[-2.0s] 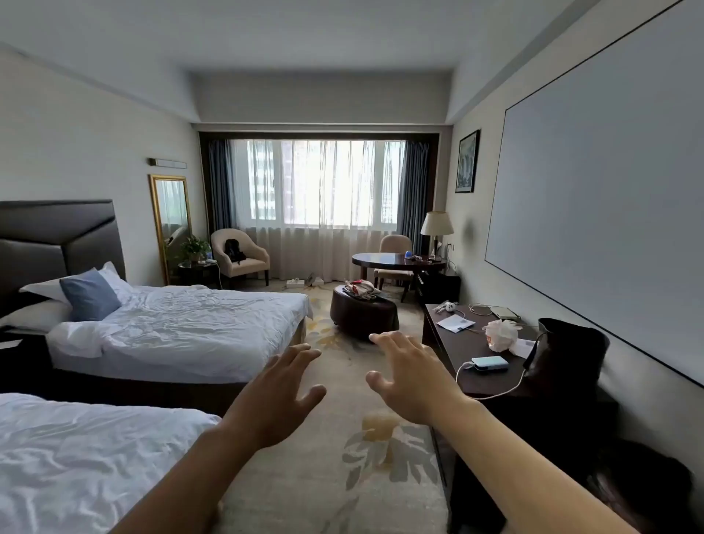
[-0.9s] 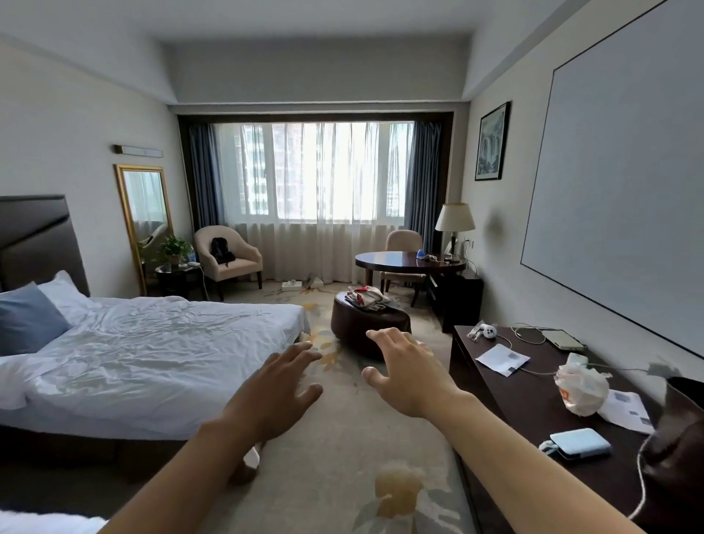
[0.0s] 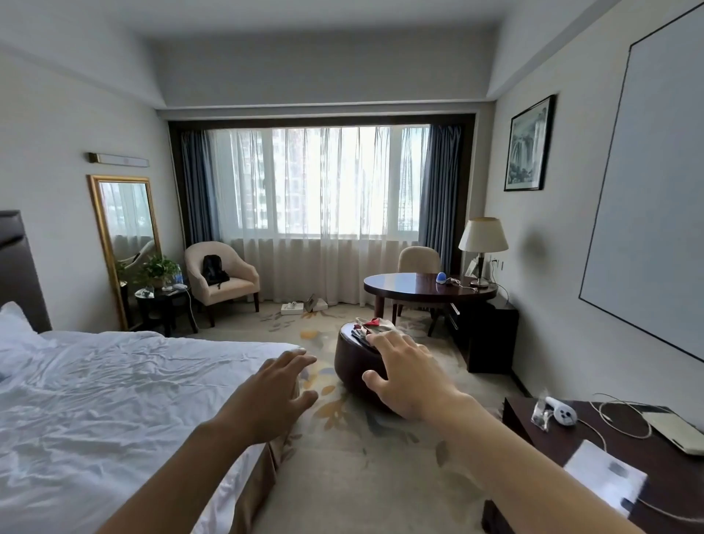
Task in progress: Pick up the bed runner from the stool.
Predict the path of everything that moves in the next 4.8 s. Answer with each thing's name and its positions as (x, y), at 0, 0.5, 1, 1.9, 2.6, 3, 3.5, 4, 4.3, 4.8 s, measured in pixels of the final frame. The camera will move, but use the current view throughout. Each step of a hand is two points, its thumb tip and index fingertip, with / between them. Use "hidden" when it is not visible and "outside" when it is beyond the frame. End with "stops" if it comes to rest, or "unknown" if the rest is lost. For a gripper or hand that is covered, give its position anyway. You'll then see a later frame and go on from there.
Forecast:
left hand: (318, 389)/(316, 352) (316, 300)/(316, 283) (330, 278)/(329, 266) (346, 255)/(347, 249) (362, 261)/(363, 258) (371, 280)/(372, 279) (375, 314)/(376, 314) (382, 323)/(384, 320) (379, 317)/(382, 317) (382, 311)/(382, 314)
right hand: (363, 368)/(367, 333) (351, 290)/(355, 272) (354, 272)/(357, 261) (361, 253)/(364, 247) (375, 264)/(379, 260) (383, 284)/(387, 282) (388, 318)/(395, 319) (381, 316)/(382, 326) (382, 321)/(385, 324) (380, 317)/(382, 316)

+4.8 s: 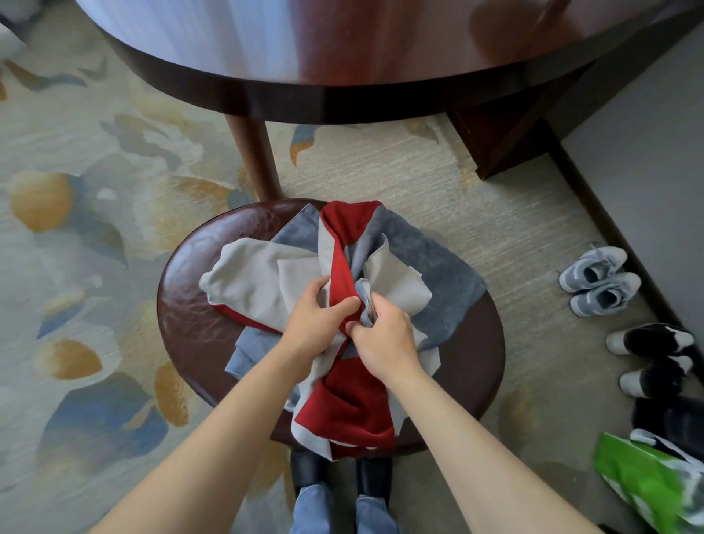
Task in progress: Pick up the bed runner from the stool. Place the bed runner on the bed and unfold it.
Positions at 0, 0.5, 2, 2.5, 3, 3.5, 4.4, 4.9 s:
red, gray and blue bed runner: (357, 325) (333, 338) hidden hidden hidden hidden outside hidden
left hand: (358, 302)/(344, 280) (325, 247)/(322, 238) unknown
right hand: (353, 325)/(363, 327) (330, 282)/(344, 294) unknown

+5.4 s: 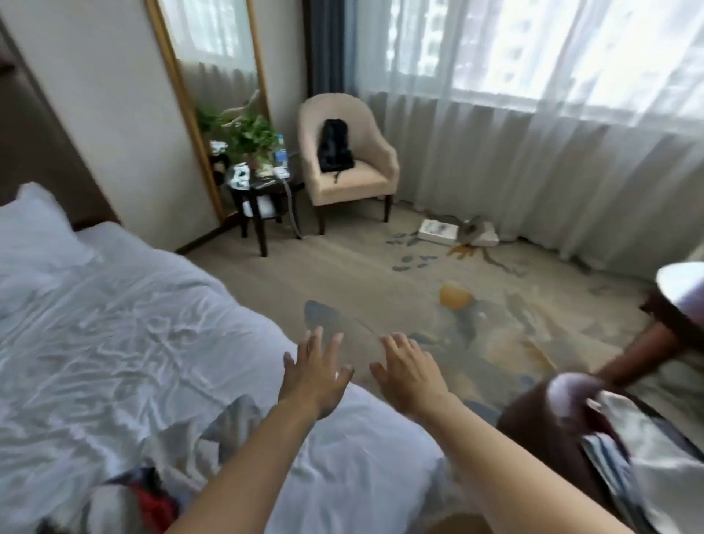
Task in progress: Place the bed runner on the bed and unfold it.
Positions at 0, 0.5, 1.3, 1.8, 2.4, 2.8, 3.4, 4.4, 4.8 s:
red, gray and blue bed runner: (649, 462) (649, 462) (649, 462) (649, 462) (685, 495) (696, 477) (673, 364) outside hidden
left hand: (349, 360)/(337, 329) (652, 405)/(637, 371) (702, 412)/(700, 395) (662, 433)/(649, 411) (702, 468)/(683, 455) outside (694, 344)/(691, 340) (258, 531)/(248, 491) unknown
right hand: (371, 360)/(379, 340) outside outside outside (701, 479)/outside (702, 455)/(702, 451) (682, 346)/(680, 338) outside/(236, 531) unknown

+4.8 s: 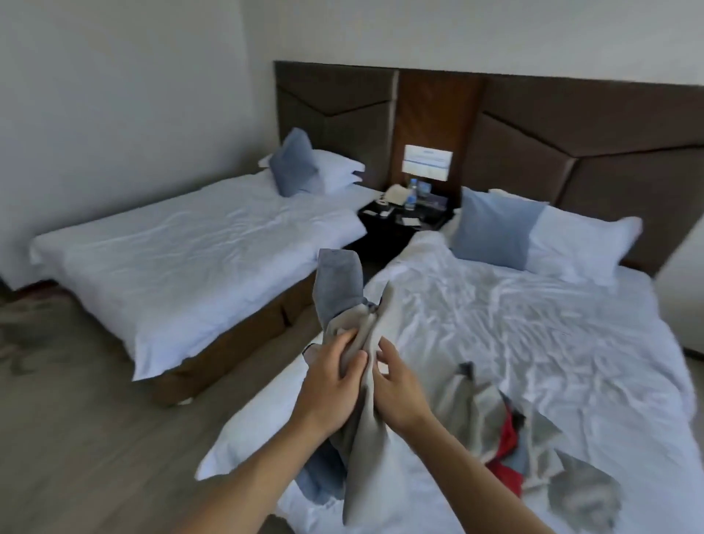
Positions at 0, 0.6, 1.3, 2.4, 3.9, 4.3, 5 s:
red, gray and blue bed runner: (354, 391) (153, 323) (12, 276) (33, 204) (146, 222) (154, 236) (148, 231)
left hand: (363, 348)/(363, 324) (132, 280)/(127, 267) outside (24, 190)/(28, 179) (150, 214)/(158, 212) (159, 230)/(167, 227) (159, 216)/(166, 221)
right hand: (369, 354)/(378, 334) (139, 284)/(142, 279) outside/(1, 246) (34, 192)/(36, 193) (155, 217)/(153, 218) (162, 231)/(164, 233) (160, 219)/(169, 217)

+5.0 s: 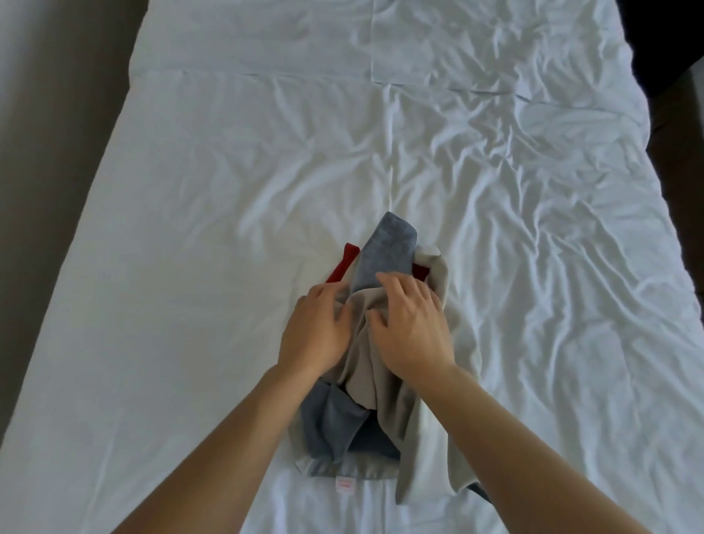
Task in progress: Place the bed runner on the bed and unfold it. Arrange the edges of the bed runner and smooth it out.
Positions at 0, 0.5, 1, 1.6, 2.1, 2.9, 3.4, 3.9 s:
red, gray and blue bed runner: (374, 369) (391, 371) (339, 360) (274, 356) (297, 355) (257, 352) (204, 339) (192, 352)
left hand: (354, 296)/(348, 280) (365, 318)/(358, 319) (206, 318)/(204, 319) (161, 350)/(173, 398) (220, 298)/(223, 304) (153, 359)/(141, 373) (77, 354)/(63, 356) (57, 428)/(57, 458)
right hand: (377, 306)/(381, 275) (435, 321)/(427, 311) (308, 301)/(300, 275) (231, 278)/(236, 251) (240, 286)/(246, 286) (171, 304)/(171, 300) (104, 310)/(84, 305) (98, 305)/(90, 304)

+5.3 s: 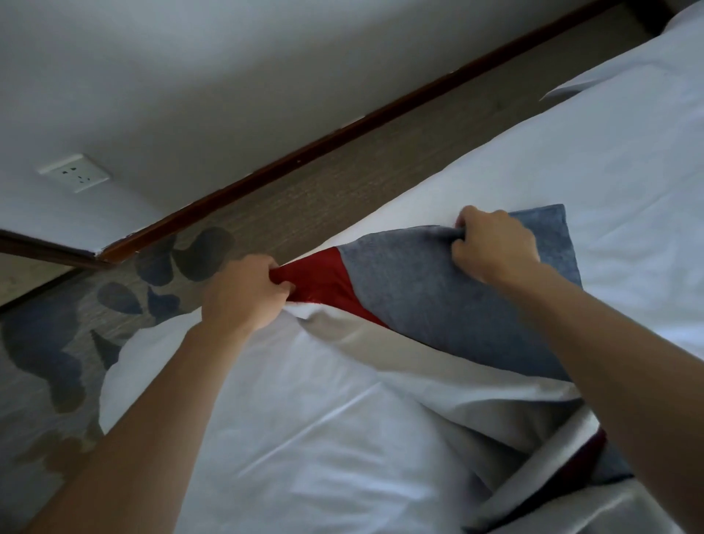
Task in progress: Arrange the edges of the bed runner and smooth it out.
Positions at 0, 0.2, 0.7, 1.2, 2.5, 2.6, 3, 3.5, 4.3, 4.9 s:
red, gray and blue bed runner: (495, 369) (483, 347) (461, 326) (491, 411) outside outside outside outside outside outside
left hand: (294, 280)/(279, 277) (278, 270)/(262, 273) (256, 260)/(237, 248) (574, 372)/(583, 338) outside outside outside outside outside outside
right hand: (464, 235)/(462, 228) (441, 200)/(436, 196) (405, 199)/(397, 175) (598, 364)/(605, 348) outside outside outside outside outside outside

